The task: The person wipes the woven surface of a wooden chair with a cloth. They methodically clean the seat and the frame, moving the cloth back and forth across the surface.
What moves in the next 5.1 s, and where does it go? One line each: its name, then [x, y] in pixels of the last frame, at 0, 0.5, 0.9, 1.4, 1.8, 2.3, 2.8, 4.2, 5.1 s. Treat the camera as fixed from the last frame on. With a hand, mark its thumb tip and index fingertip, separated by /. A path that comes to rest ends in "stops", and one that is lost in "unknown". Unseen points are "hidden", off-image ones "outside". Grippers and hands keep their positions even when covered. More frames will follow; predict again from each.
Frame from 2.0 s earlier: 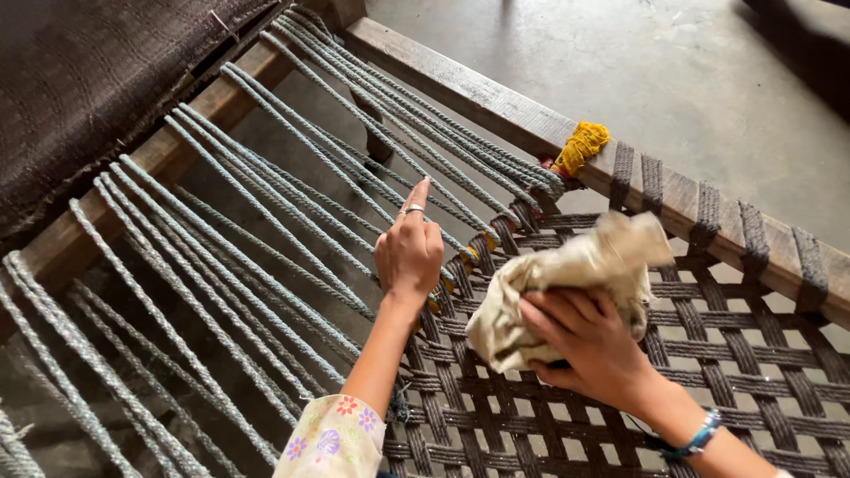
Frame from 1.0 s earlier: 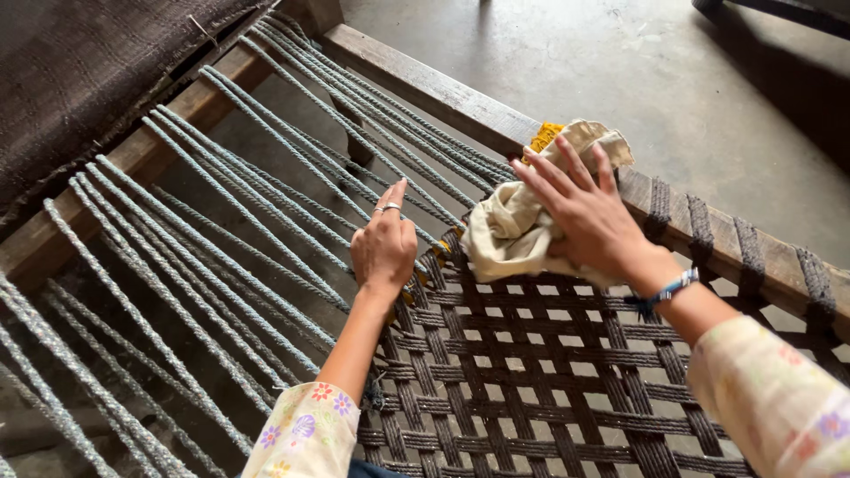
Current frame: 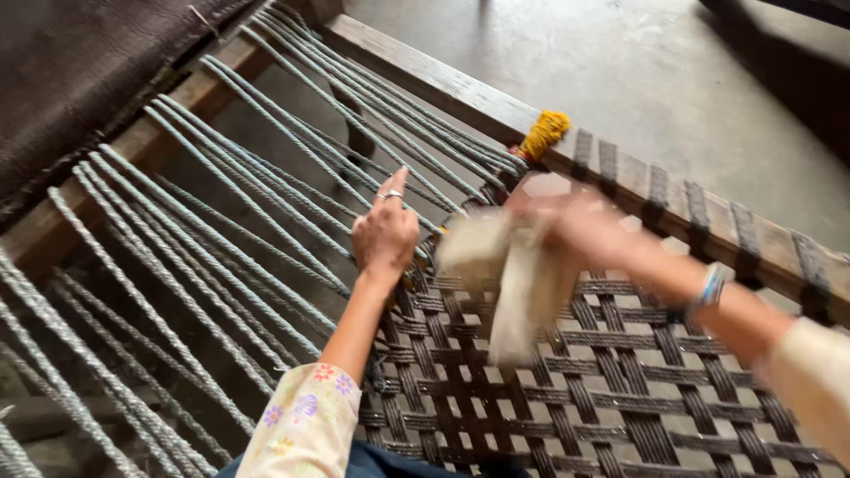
beige cleaning cloth: [515, 272] [462, 434] [729, 150] [598, 183] [447, 358] [544, 135] [471, 126] [565, 153] [572, 174]
left hand: [401, 212]/[399, 172] [399, 209]/[396, 164] [401, 210]/[398, 164] [397, 215]/[389, 169] [399, 218]/[392, 171] [401, 224]/[400, 172] [406, 231]/[402, 179] [415, 242]/[397, 188] [404, 239]/[399, 183]
right hand: [538, 217]/[529, 227] outside [704, 141]/[684, 145] [616, 194]/[596, 184] [492, 394]/[441, 391] [531, 125]/[530, 111] [423, 106]/[437, 65] [556, 167]/[568, 154] [551, 170]/[562, 115]

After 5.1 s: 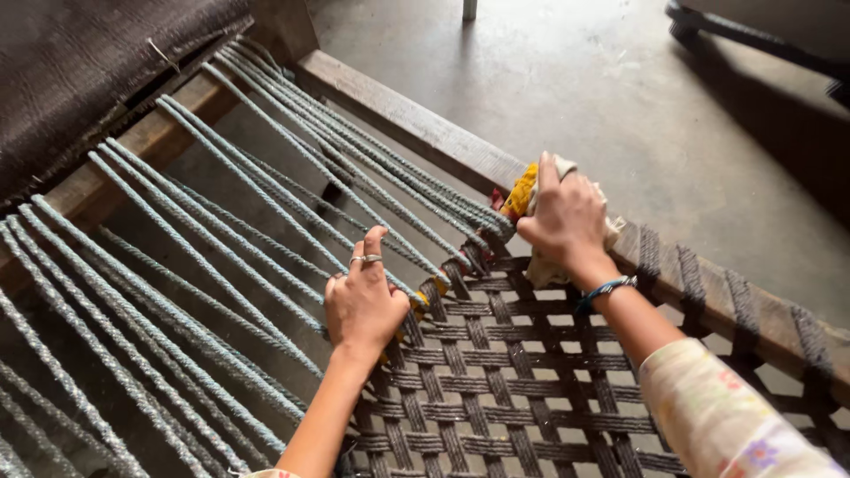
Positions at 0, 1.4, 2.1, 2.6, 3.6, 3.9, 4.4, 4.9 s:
beige cleaning cloth: [560, 219] [603, 221] [584, 275] [533, 172] [514, 162] [515, 180] [554, 183] [538, 147]
left hand: [382, 291]/[376, 229] [384, 300]/[369, 240] [383, 293]/[371, 236] [393, 304]/[380, 244] [386, 300]/[374, 242] [373, 305]/[368, 242] [378, 298]/[371, 243] [380, 298]/[374, 245]
right hand: [539, 215]/[549, 157] [567, 169]/[575, 173] [542, 270]/[546, 246] [435, 168]/[451, 118] [432, 168]/[451, 134] [491, 199]/[498, 160] [532, 179]/[533, 164] [543, 135]/[542, 128]

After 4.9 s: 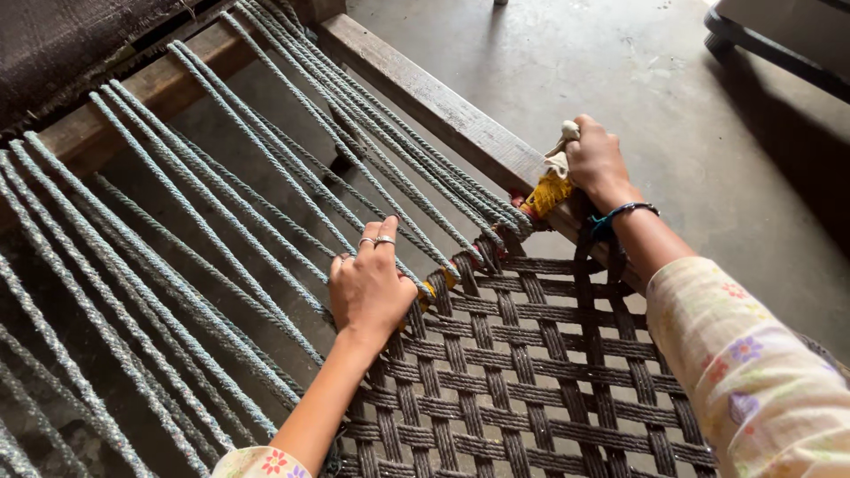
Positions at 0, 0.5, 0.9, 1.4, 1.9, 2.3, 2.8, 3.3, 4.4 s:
beige cleaning cloth: [564, 149] [587, 206] [596, 253] [580, 226] [597, 212] [610, 235] [618, 198] [616, 267] [604, 224]
right hand: [572, 136]/[571, 130] [556, 242]/[549, 218] [592, 268]/[613, 217] [583, 164]/[585, 174] [577, 231]/[595, 195] [602, 248]/[622, 211] [630, 188]/[643, 178] [615, 275]/[633, 240] [590, 226]/[599, 212]

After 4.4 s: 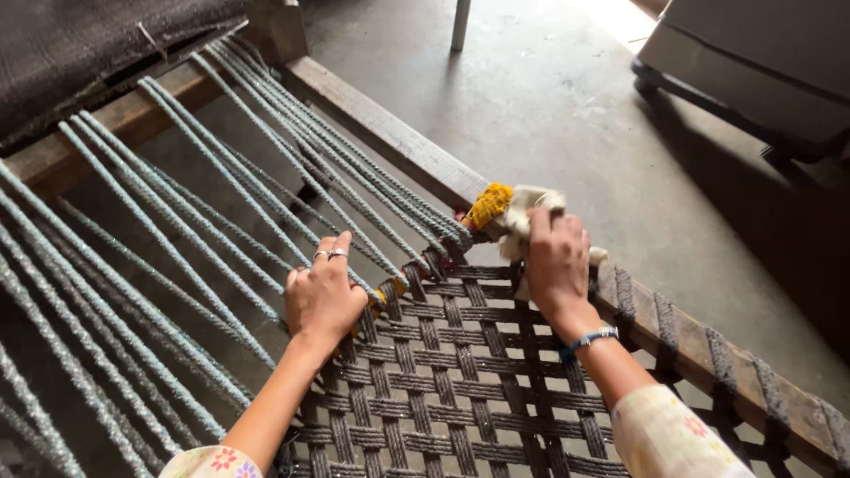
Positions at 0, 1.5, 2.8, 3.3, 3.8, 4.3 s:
beige cleaning cloth: [534, 226] [516, 265] [440, 187] [525, 260] [532, 210] [606, 302]
right hand: [523, 228]/[529, 216] [535, 272]/[515, 256] [438, 175]/[443, 161] [536, 251]/[537, 232] [549, 211]/[549, 210] [609, 295]/[617, 278]

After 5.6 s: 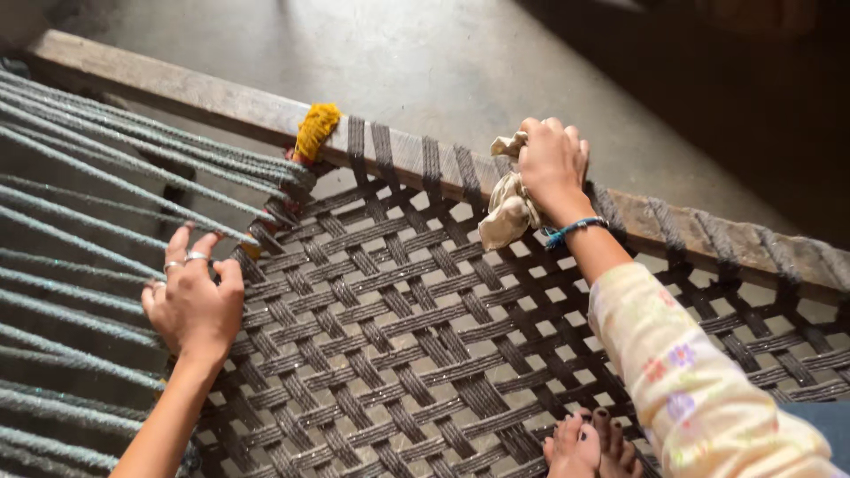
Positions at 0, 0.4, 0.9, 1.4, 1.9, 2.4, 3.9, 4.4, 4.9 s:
beige cleaning cloth: [510, 199] [513, 212] [317, 261] [278, 288] [273, 364] [285, 245] [334, 262] [349, 220] [346, 231]
left hand: [223, 263]/[215, 235] [224, 263]/[217, 237] [231, 272]/[221, 246] [226, 275]/[218, 251] [241, 257]/[235, 252] [226, 254]/[235, 254] [234, 256]/[244, 267] stops
right hand: [534, 143]/[527, 138] [513, 230]/[497, 211] [339, 274]/[328, 253] [332, 284]/[293, 281] [296, 377]/[275, 379] [328, 280]/[269, 247] [338, 260]/[324, 251] [372, 237]/[340, 210] [373, 257]/[340, 236]

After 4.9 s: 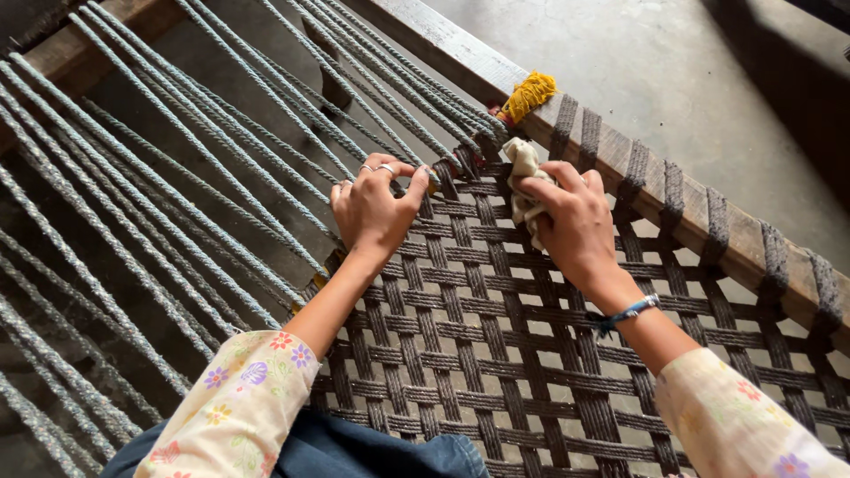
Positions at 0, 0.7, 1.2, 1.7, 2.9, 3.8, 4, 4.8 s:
beige cleaning cloth: [527, 189] [485, 259] [569, 171] [414, 311] [530, 167] [509, 175] [497, 191] [513, 166]
right hand: [538, 221]/[522, 190] [507, 272]/[489, 272] [558, 199]/[550, 183] [450, 324]/[441, 318] [532, 214]/[514, 179] [492, 221]/[490, 172] [481, 232]/[481, 195] [533, 186]/[522, 155]

